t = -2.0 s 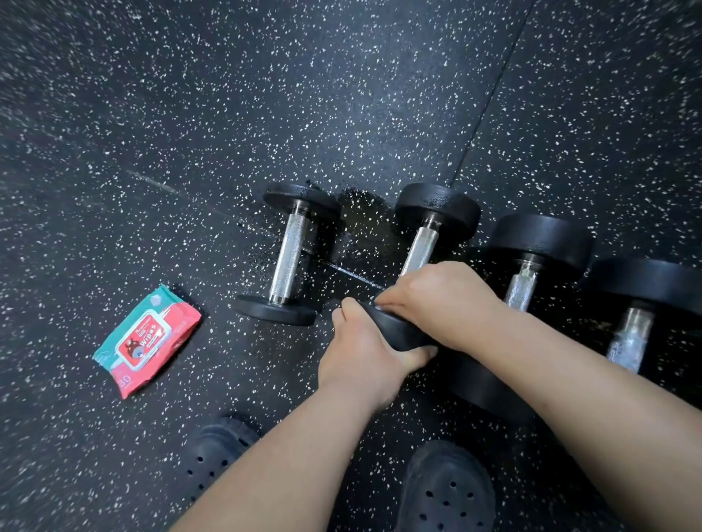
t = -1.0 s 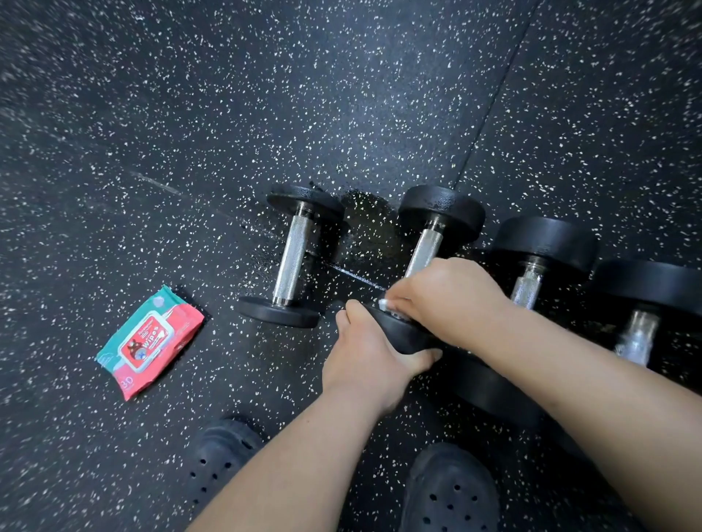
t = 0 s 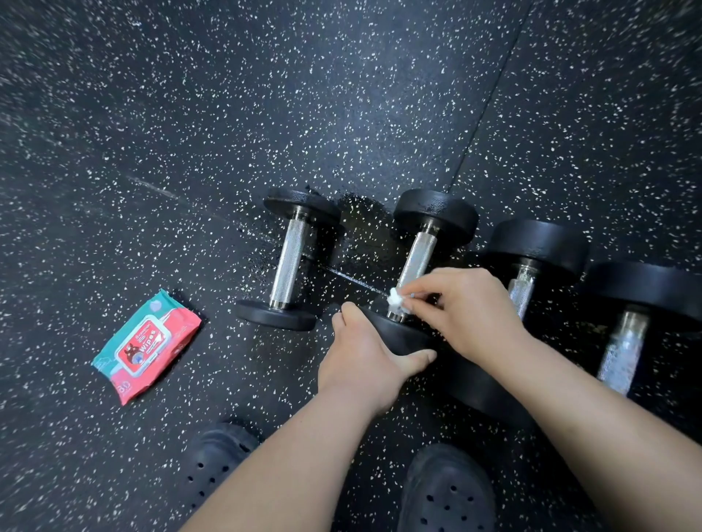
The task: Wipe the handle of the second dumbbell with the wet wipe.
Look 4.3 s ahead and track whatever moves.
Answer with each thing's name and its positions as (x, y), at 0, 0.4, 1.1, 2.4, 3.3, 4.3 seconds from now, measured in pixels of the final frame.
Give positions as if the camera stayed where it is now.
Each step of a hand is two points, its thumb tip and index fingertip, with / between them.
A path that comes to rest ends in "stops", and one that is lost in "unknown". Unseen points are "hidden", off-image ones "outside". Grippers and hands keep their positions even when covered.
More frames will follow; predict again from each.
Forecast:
crumpled white wet wipe: (396, 299) (409, 317) (398, 312) (399, 268) (391, 290) hidden
black dumbbell with chrome handle: (416, 267) (415, 268) (413, 271) (413, 270) (415, 266) (399, 266)
left hand: (436, 353)/(368, 324) (436, 354)/(368, 323) (437, 353)/(369, 322) (438, 353)/(369, 324) (440, 354)/(369, 324) (410, 348)/(358, 310)
right hand: (403, 302)/(400, 294) (416, 323)/(419, 306) (416, 329)/(397, 304) (401, 281)/(392, 273) (396, 304)/(398, 305) (391, 316)/(384, 308)

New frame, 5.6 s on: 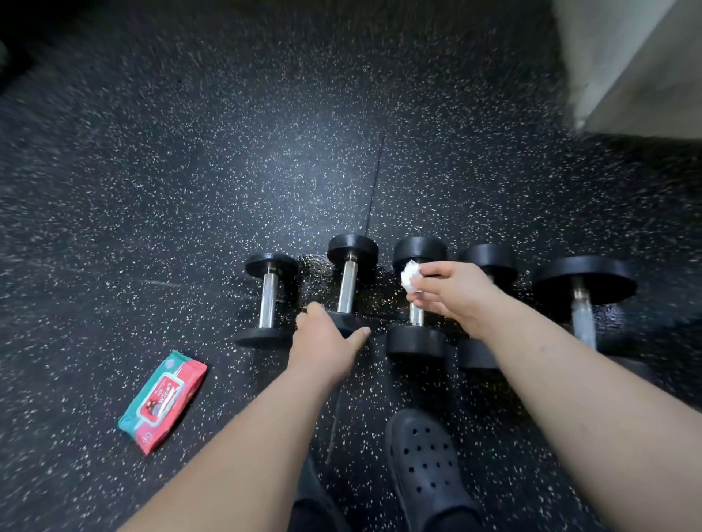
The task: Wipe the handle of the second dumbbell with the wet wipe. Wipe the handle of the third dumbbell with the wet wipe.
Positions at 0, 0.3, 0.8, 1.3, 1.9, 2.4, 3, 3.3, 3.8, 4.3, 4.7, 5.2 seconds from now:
crumpled white wet wipe: (411, 276) (434, 277) (444, 277) (448, 276) (441, 279) (439, 274) (423, 268) (433, 271) (430, 267) stops
left hand: (369, 327)/(327, 317) (393, 325)/(370, 315) (390, 316)/(381, 318) (403, 313)/(391, 316) (393, 312)/(392, 328) (442, 313)/(383, 306) (448, 345)/(394, 336) (448, 349)/(395, 334) (429, 350)/(397, 332) (429, 348)/(398, 318) (421, 355)/(384, 318) (439, 347)/(388, 336)
right hand: (411, 281)/(415, 274) (435, 284)/(438, 275) (448, 280)/(448, 273) (449, 280)/(448, 273) (444, 283)/(442, 279) (445, 277)/(441, 272) (431, 272)/(428, 268) (440, 272)/(437, 269) (417, 285)/(426, 263) (408, 289)/(422, 261) (412, 290)/(422, 265) (416, 281)/(419, 270)

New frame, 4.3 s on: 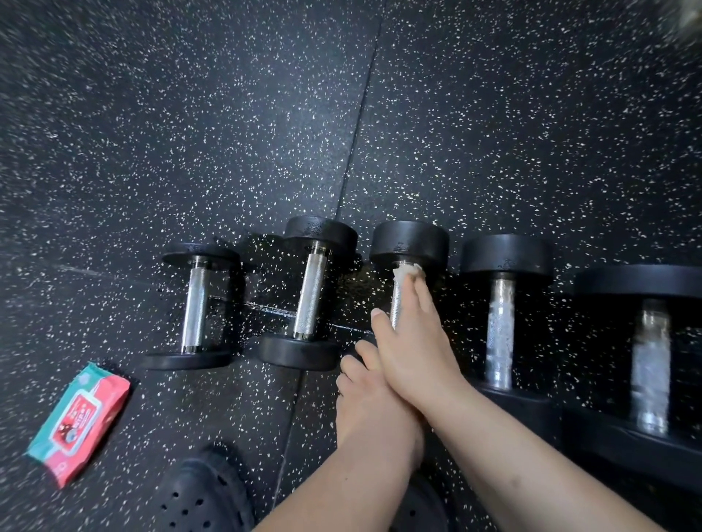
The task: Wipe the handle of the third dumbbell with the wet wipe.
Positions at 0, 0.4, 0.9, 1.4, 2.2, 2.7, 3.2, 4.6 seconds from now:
crumpled white wet wipe: (408, 272) (406, 274) (412, 272) (386, 274) (397, 271) (395, 269) (393, 264) (400, 271)
left hand: (404, 393)/(365, 341) (392, 400)/(346, 342) (420, 389)/(351, 365) (430, 385)/(355, 365) (406, 400)/(349, 362) (404, 401)/(351, 365) (409, 401)/(351, 363) (432, 387)/(349, 359)
right hand: (378, 307)/(404, 261) (384, 308)/(405, 266) (394, 290)/(403, 268) (414, 296)/(397, 281) (404, 322)/(400, 281) (383, 321)/(393, 274) (381, 312)/(392, 280) (407, 272)/(405, 274)

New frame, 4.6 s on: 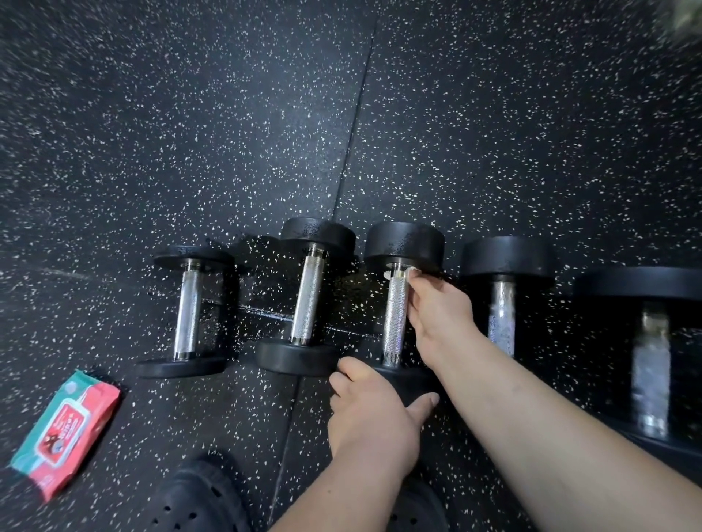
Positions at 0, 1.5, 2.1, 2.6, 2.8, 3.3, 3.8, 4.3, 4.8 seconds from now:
crumpled white wet wipe: (399, 273) (397, 281) (399, 286) (414, 285) (412, 292) (410, 282) hidden hidden hidden
right hand: (406, 274)/(405, 276) (407, 283)/(399, 280) (406, 291)/(400, 283) (412, 287)/(412, 283) (413, 291)/(411, 283) (412, 282)/(412, 278) (392, 305)/(381, 297) (390, 301)/(371, 290) (397, 308)/(398, 311)

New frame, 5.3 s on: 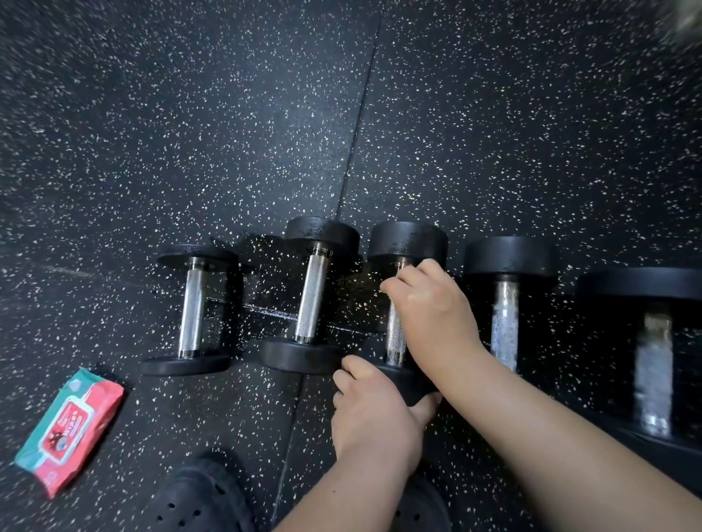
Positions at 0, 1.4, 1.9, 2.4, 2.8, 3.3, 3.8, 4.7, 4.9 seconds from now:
crumpled white wet wipe: hidden (390, 291) (394, 290) (389, 294) (415, 295) (411, 295) (401, 290) hidden hidden
right hand: (413, 306)/(401, 300) (407, 305)/(409, 281) (407, 305)/(397, 287) (408, 304)/(392, 292) (418, 297)/(413, 288) (410, 302)/(405, 292) (409, 302)/(409, 298) (399, 316)/(394, 319) (390, 315)/(386, 313)

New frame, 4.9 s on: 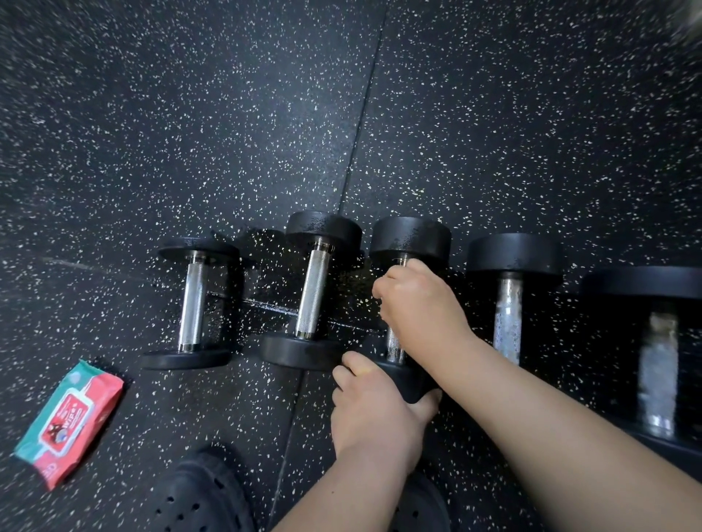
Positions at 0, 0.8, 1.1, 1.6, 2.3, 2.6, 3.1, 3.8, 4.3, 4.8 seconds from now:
crumpled white wet wipe: hidden (396, 296) (401, 297) (409, 298) (412, 301) (414, 302) (415, 304) (423, 294) (408, 295) hidden
right hand: (391, 311)/(388, 309) (402, 297)/(399, 295) (397, 310)/(389, 305) (413, 297)/(410, 290) (407, 303)/(405, 295) (411, 300)/(417, 288) (416, 305)/(410, 292) (424, 293)/(427, 282) (415, 298)/(411, 294) (397, 318)/(392, 315)

